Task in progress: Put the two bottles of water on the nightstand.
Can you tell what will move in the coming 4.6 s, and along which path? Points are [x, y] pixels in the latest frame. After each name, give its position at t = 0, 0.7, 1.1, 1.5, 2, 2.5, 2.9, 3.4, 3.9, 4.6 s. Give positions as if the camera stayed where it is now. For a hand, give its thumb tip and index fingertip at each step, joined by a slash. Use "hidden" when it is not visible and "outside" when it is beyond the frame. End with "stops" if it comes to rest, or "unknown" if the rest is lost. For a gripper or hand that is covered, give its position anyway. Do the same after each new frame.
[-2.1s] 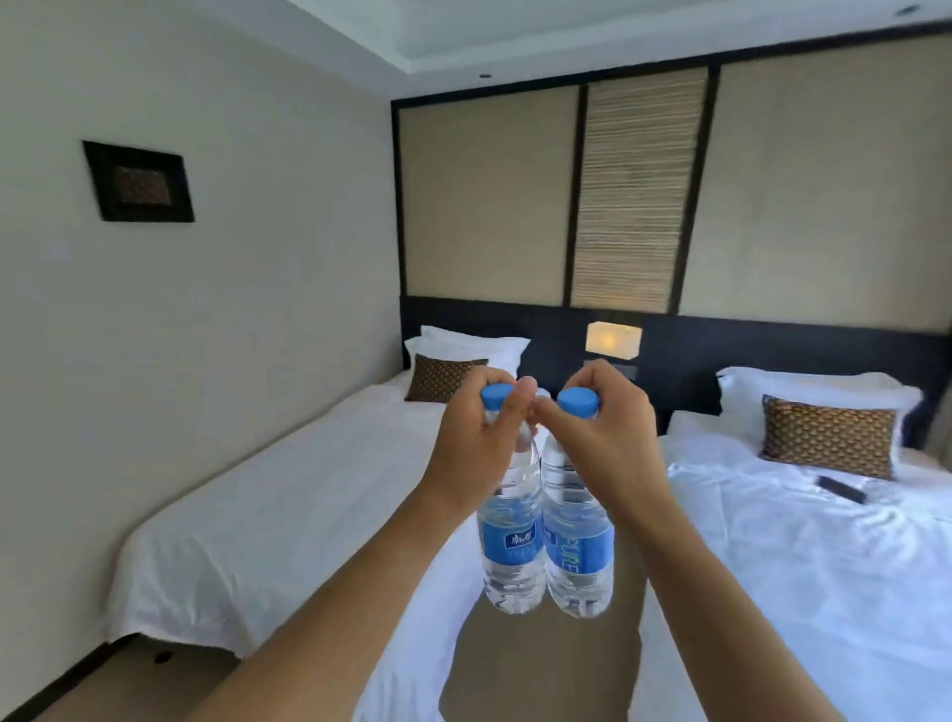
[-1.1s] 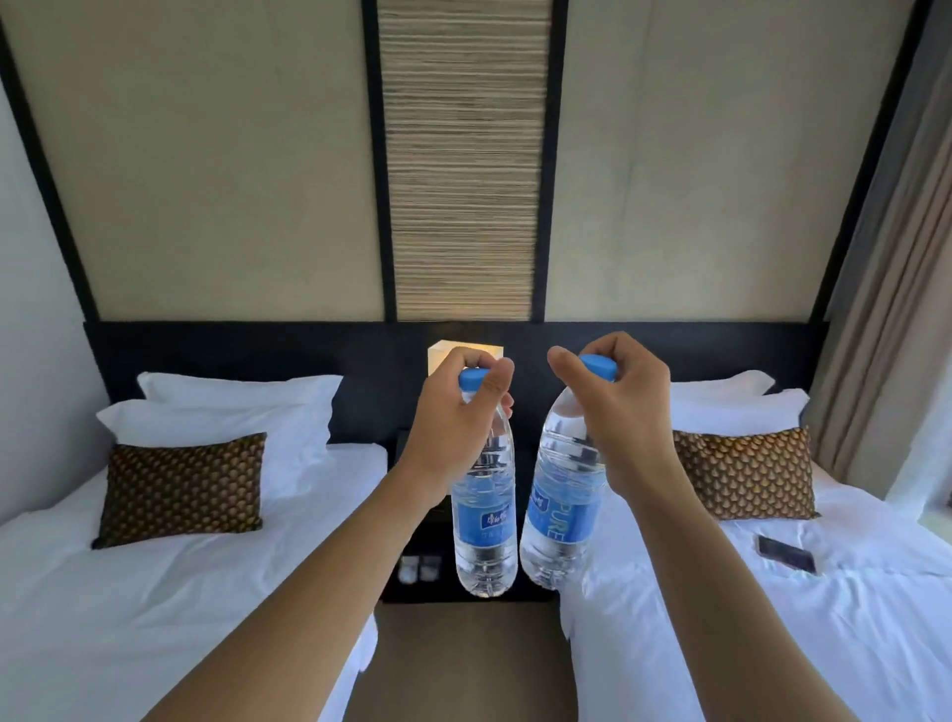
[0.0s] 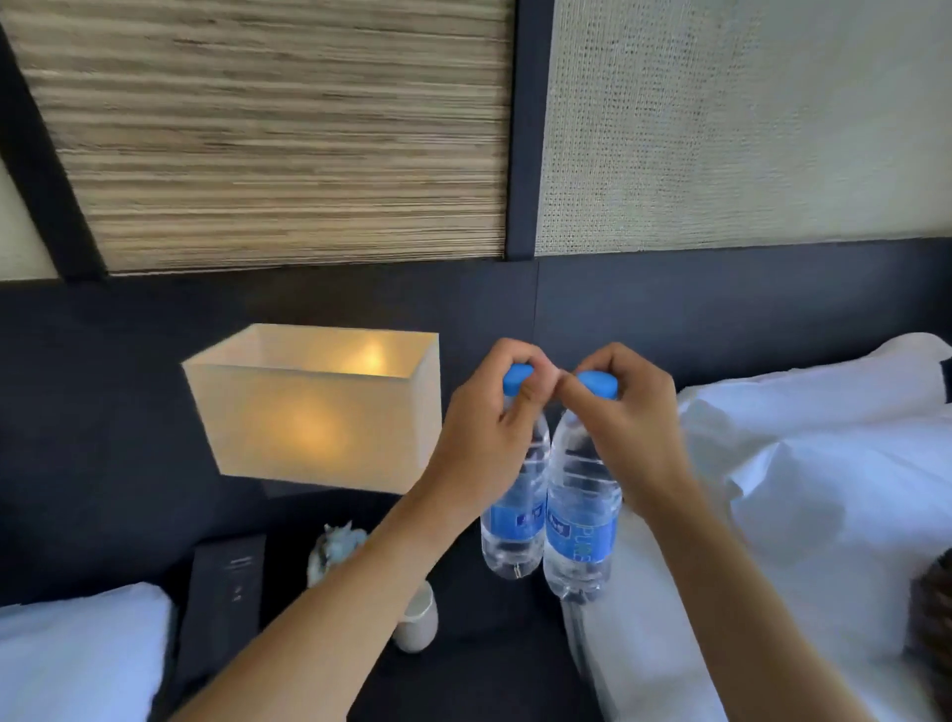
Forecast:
blue-capped water bottle: [516, 491] [471, 552] [463, 544] [458, 539] stops
blue-capped water bottle: [583, 496] [500, 558] [490, 548] [487, 552] [486, 550] stops
left hand: [546, 367]/[546, 377] [482, 498]/[478, 497] [470, 496]/[467, 487] [465, 497]/[463, 483] [468, 502]/[462, 483] [467, 497]/[462, 477] [465, 498]/[459, 479] [464, 498]/[459, 478] [459, 499]/[459, 478] [454, 501]/[457, 480]
right hand: [553, 383]/[576, 397] [484, 501]/[494, 503] [473, 489]/[483, 490] [474, 494]/[482, 488] [477, 498]/[483, 488] [477, 498]/[489, 497] [482, 499]/[488, 487] stops

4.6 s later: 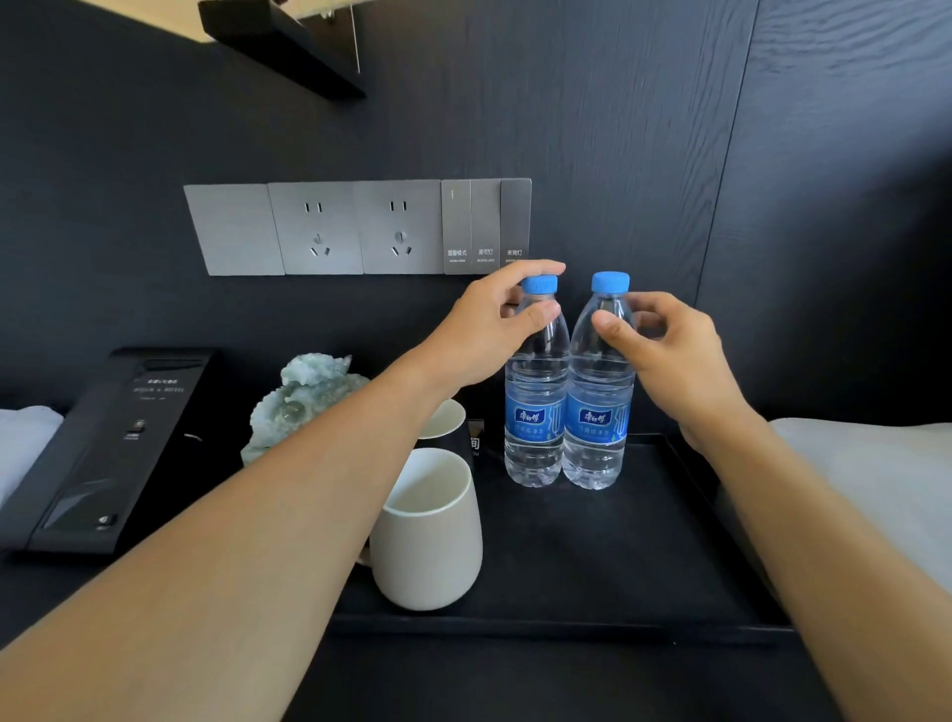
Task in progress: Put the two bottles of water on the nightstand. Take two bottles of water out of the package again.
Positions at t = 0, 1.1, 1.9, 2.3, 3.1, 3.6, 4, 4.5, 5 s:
blue-capped water bottle: [599, 389] [575, 357] stops
left hand: [546, 308]/[556, 271] outside unknown
right hand: [602, 310]/[613, 298] outside unknown

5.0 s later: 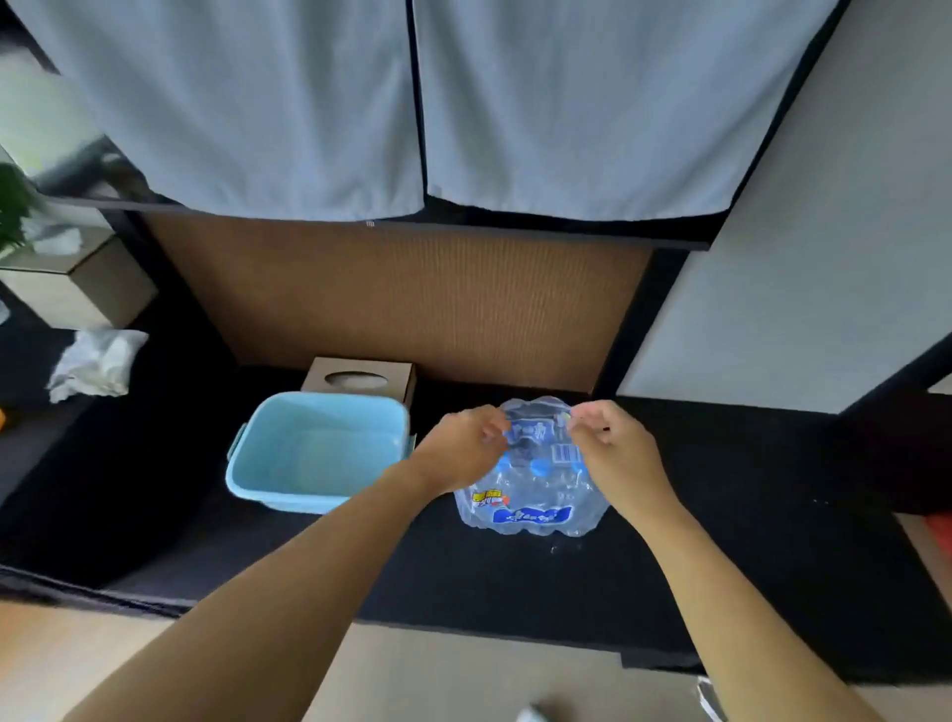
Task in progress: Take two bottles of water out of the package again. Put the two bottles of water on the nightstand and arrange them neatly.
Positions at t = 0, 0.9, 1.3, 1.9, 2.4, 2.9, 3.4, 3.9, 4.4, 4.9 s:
blue-capped water bottle: hidden [541, 463] [539, 465] [699, 329] hidden hidden hidden hidden hidden hidden
blue-capped water bottle: hidden [566, 439] [564, 447] [765, 341] hidden hidden hidden hidden hidden hidden
left hand: [499, 441]/[508, 438] [545, 475]/[556, 465] [547, 469]/[538, 463] [772, 290]/[745, 293] unknown
right hand: [574, 425]/[566, 416] [562, 443]/[570, 419] [559, 437]/[570, 436] [775, 288]/[799, 293] unknown

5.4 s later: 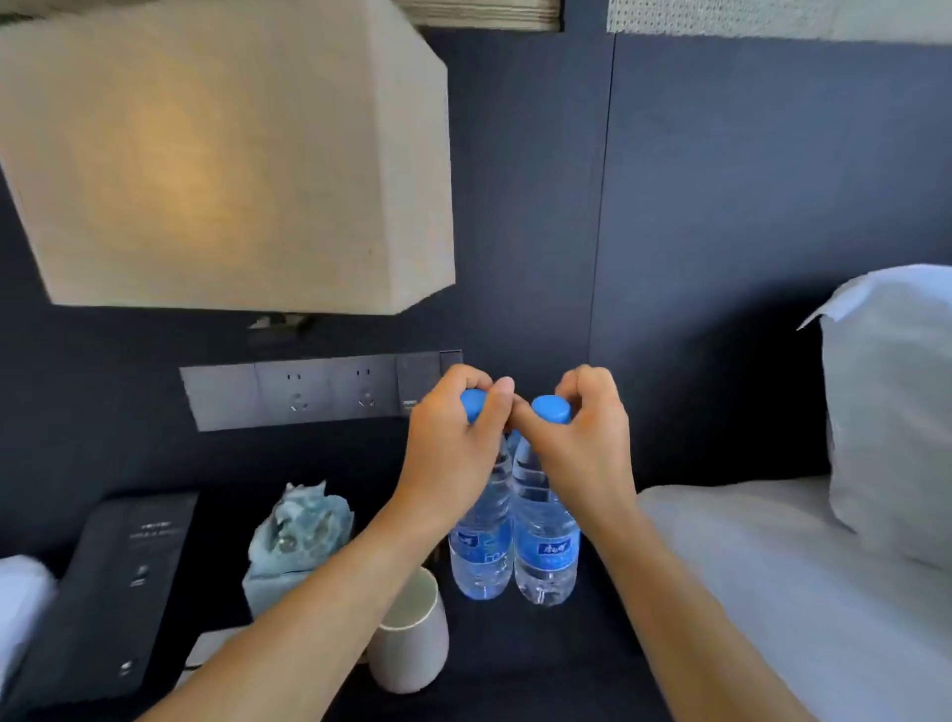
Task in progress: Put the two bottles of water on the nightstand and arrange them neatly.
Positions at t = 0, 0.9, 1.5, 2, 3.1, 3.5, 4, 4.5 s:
blue-capped water bottle: [482, 514] [470, 537] [474, 533] [479, 533] stops
blue-capped water bottle: [546, 514] [520, 531] [524, 530] [532, 535] [532, 535] stops
left hand: [502, 383]/[498, 409] [483, 451]/[473, 442] [482, 471]/[472, 461] [486, 469]/[476, 455] [497, 472]/[476, 448] [493, 470]/[476, 451] [499, 477]/[478, 452] [505, 501]/[477, 449]
right hand: [504, 403]/[560, 414] [497, 455]/[523, 443] [519, 463]/[519, 452] [520, 458]/[534, 439] [515, 462]/[527, 450] [516, 465]/[525, 471] [517, 471]/[530, 458] [518, 466]/[531, 449]

